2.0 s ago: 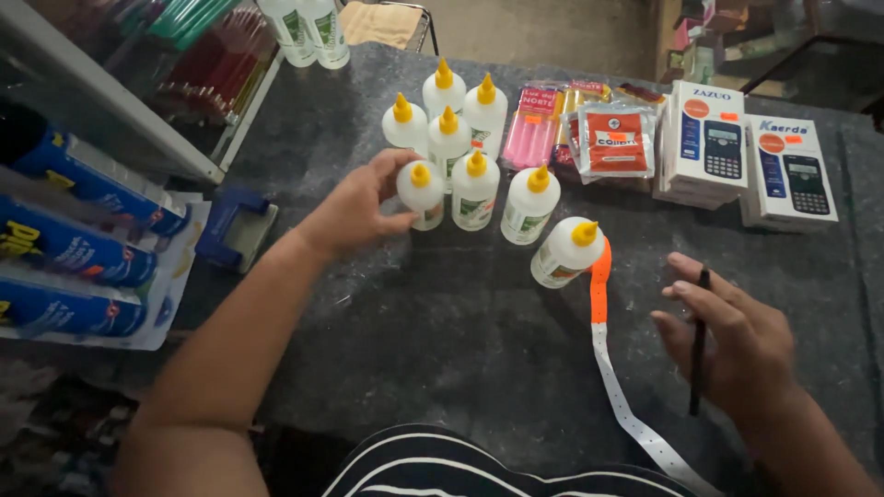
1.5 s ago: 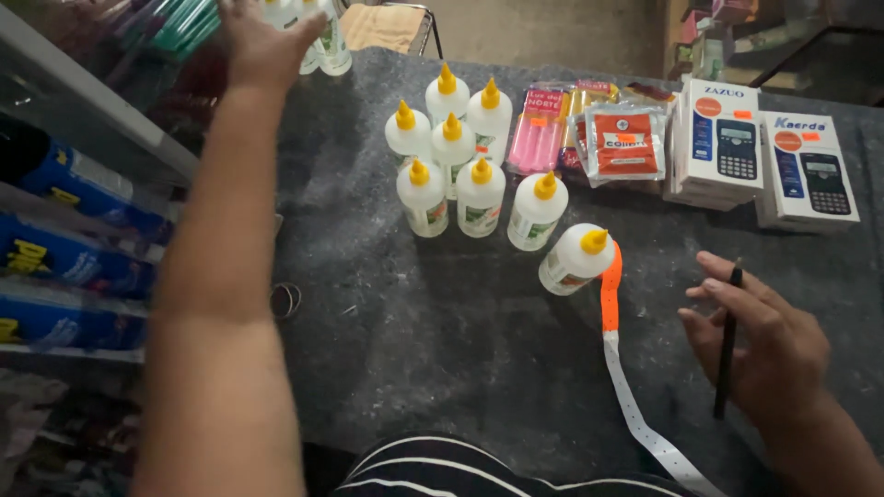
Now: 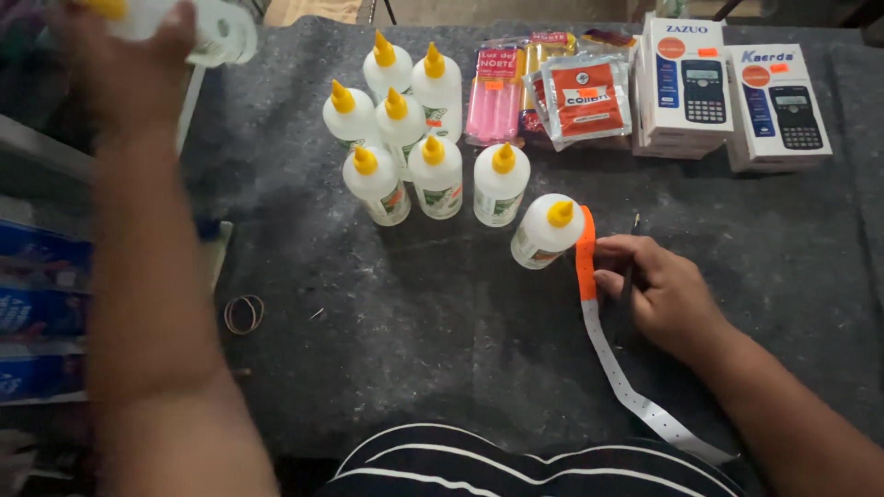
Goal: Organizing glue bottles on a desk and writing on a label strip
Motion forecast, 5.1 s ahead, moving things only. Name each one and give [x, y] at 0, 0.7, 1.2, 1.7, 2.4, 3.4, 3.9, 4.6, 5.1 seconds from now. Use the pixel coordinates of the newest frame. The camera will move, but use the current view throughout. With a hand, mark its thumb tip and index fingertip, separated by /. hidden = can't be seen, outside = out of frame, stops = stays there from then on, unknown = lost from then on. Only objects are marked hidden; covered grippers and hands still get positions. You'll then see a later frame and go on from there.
white glue bottle with yellow cap: [173, 25] [474, 270] [496, 260] stops
white glue bottle with yellow cap: [193, 44] [436, 217] [446, 242] stops
black pen: [627, 280] [634, 274] [665, 274] [722, 289] [677, 314] [669, 313] [666, 314] [671, 313] [673, 311]
orange and white label strip: [588, 301] [597, 290] [594, 281] [607, 296] [601, 308] stops
left hand: [184, 19]/outside [495, 298]/[472, 232] [538, 326]/[512, 254] [603, 422]/[624, 352] [588, 438]/[629, 364] stops
right hand: [602, 279]/[598, 242] [601, 269]/[608, 253] [626, 258]/[631, 245] [652, 256]/[635, 250] [607, 310]/[603, 299] [602, 309]/[599, 300] [598, 311]/[598, 301] [602, 309]/[600, 299] [605, 308]/[605, 300]

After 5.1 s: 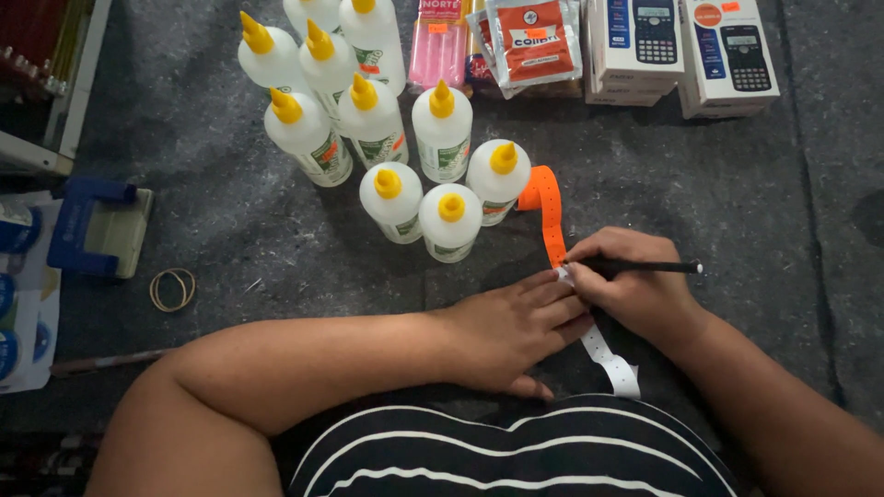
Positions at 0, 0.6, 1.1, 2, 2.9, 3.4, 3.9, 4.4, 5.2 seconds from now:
black pen: [634, 265] [635, 263] [641, 261] [612, 285] [615, 280] [661, 257] [628, 257] stops
right hand: [567, 266]/[567, 257] [570, 264]/[568, 257] [575, 260]/[573, 252] [568, 275]/[559, 247] [566, 272]/[560, 248] [597, 252]/[583, 236] [562, 260]/[559, 246] stops

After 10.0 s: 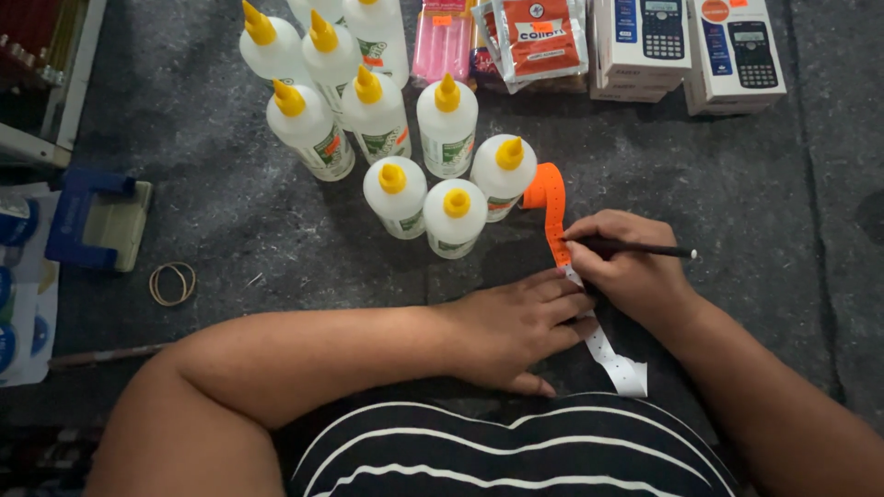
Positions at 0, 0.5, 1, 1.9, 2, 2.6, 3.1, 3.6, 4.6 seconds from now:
white glue bottle with yellow cap: [454, 218] [454, 218] [454, 218] [454, 218] [454, 218] [454, 218] [473, 214] [490, 280] [499, 289]
black pen: [628, 246] [633, 244] [644, 202] stops
orange and white label strip: [566, 266] [568, 266] [570, 269] [574, 295] [568, 302] [577, 338] [528, 330] stops
left hand: [550, 397]/[582, 334] [552, 396]/[585, 334] [553, 398]/[593, 324] [561, 283]/[567, 276] [555, 281]/[561, 272] [536, 319]/[534, 300] [476, 252]/[480, 167] [494, 284]/[489, 189] [486, 274]/[482, 197]
right hand: [564, 244]/[567, 235] [569, 241]/[571, 234] [623, 219]/[643, 222] [581, 253]/[597, 239] [582, 271]/[591, 250] [588, 299]/[591, 283] [615, 301]/[620, 287] [575, 326]/[564, 324] [543, 381]/[547, 277]

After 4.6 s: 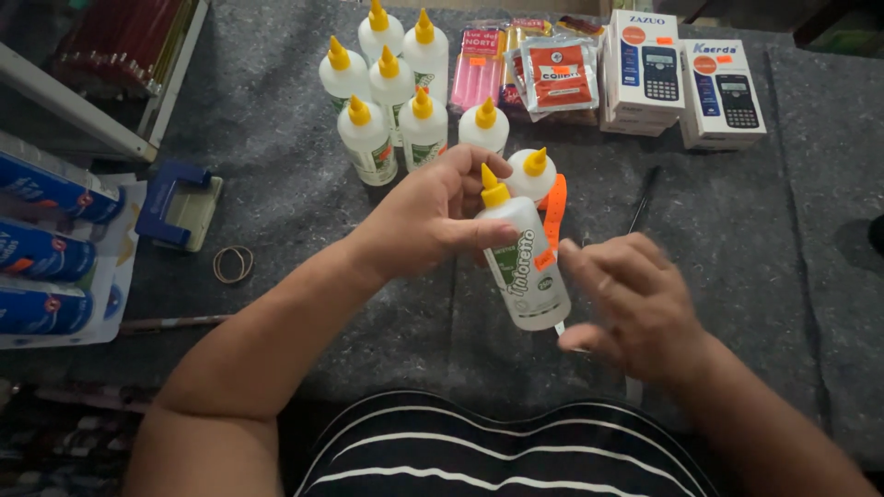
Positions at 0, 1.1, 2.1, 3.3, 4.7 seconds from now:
white glue bottle with yellow cap: [522, 258] [313, 164] [315, 131] stops
white glue bottle with yellow cap: [439, 190] [439, 190] [439, 190] [439, 190] [477, 250]
orange and white label strip: [555, 228] [555, 228] [550, 248] [527, 235] [527, 235]
left hand: [514, 238]/[512, 182] [323, 184]/[285, 96] [465, 248]/[463, 239] [490, 268]/[475, 267] [482, 282]/[493, 242]
right hand: [557, 338]/[562, 251] [627, 298]/[651, 221] [554, 244]/[566, 233] [582, 247]/[583, 237] [509, 269]/[495, 260]

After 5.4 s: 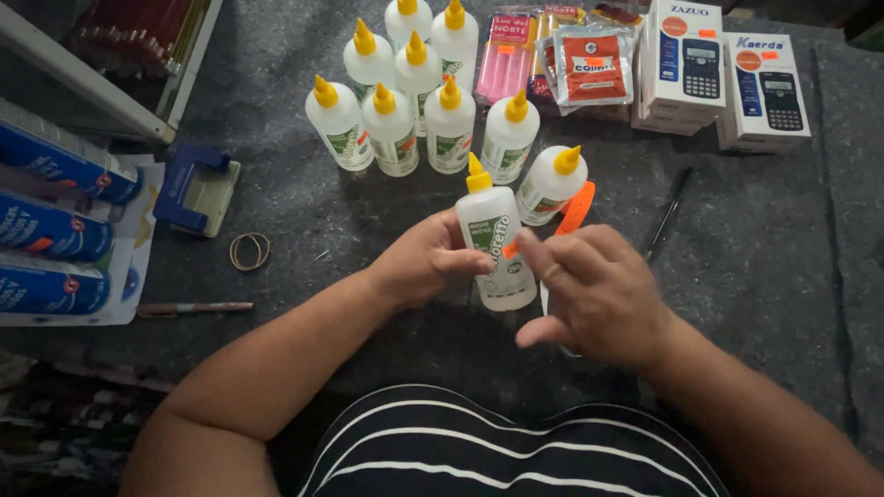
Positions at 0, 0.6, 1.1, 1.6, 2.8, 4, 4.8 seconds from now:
white glue bottle with yellow cap: [496, 243] [475, 226] [399, 177] [378, 181] [378, 181] [378, 181] [378, 215]
orange and white label strip: [565, 228] [565, 228] [565, 228] [580, 251] [563, 257] [583, 254] [594, 248]
left hand: [495, 271]/[507, 231] [484, 272]/[489, 210] [410, 219]/[399, 151] [391, 220]/[360, 197] [549, 268]/[559, 254] [546, 286]/[554, 253] [381, 234]/[385, 180]
right hand: [512, 340]/[516, 232] [537, 325]/[559, 221] [598, 226]/[604, 219] [576, 235]/[587, 224] [551, 259]/[556, 246] [589, 231]/[608, 221] [607, 222]/[624, 215]

